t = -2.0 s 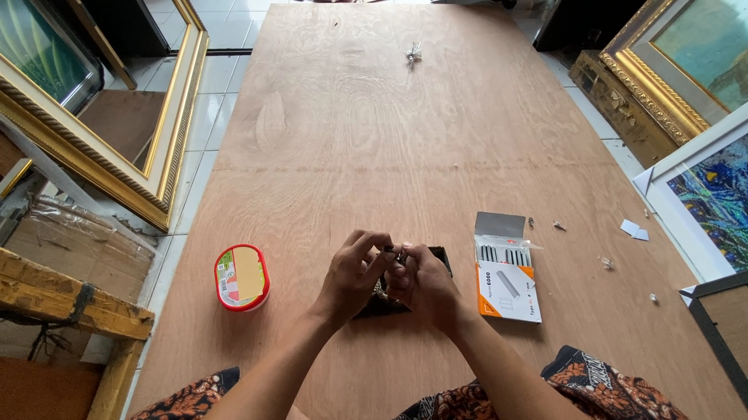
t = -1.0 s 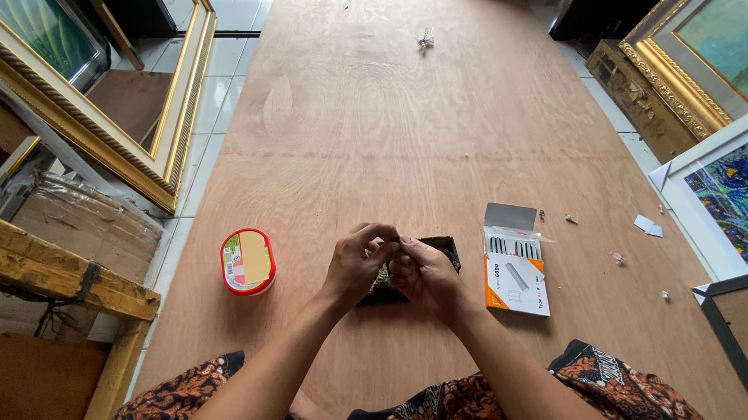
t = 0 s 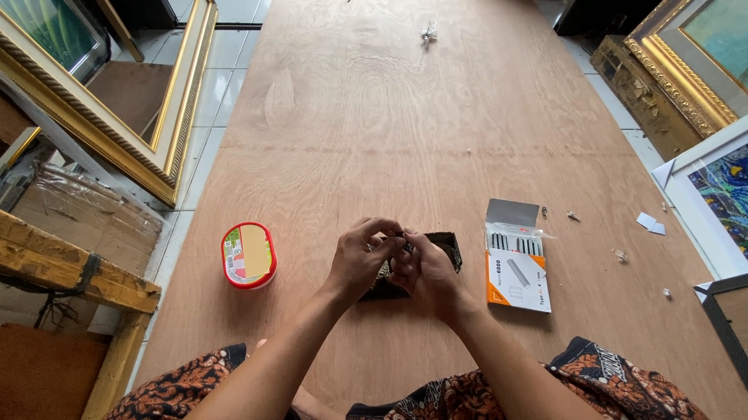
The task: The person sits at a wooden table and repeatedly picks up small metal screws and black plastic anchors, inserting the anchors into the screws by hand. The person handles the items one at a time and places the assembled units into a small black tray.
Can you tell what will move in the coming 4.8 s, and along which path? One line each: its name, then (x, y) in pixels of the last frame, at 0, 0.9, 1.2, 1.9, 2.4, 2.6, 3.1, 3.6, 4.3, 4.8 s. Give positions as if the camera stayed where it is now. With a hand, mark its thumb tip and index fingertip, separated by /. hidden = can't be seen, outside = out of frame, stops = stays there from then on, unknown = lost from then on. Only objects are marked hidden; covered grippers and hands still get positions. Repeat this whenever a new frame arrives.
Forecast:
small metal screws and anchors: (404, 245) (400, 241) (399, 240) (408, 242) (400, 251) (393, 243) (394, 252) (403, 262) (427, 265) (415, 259)
left hand: (404, 241)/(404, 232) (399, 245)/(401, 233) (400, 242)/(403, 231) (402, 244)/(403, 233) (391, 248)/(397, 238) (388, 245)/(395, 234) (385, 252)/(389, 240) (402, 263)/(404, 260) (420, 265)/(418, 262) (414, 265)/(415, 255)
right hand: (406, 233)/(395, 233) (404, 233)/(396, 240) (406, 232)/(395, 236) (411, 232)/(405, 243) (400, 237)/(396, 250) (399, 236)/(394, 244) (397, 245)/(391, 249) (408, 253)/(404, 264) (429, 262)/(424, 269) (421, 252)/(421, 269)

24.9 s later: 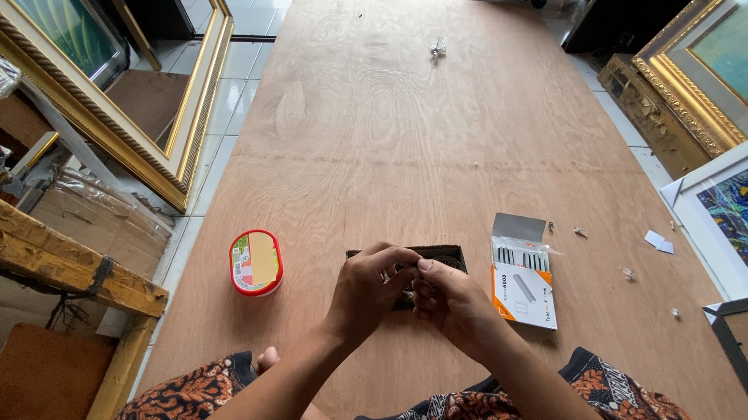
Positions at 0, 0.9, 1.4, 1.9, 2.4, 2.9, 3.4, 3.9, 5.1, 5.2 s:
right hand: (421, 263)/(423, 278) (422, 261)/(417, 273) (425, 258)/(423, 268) stops

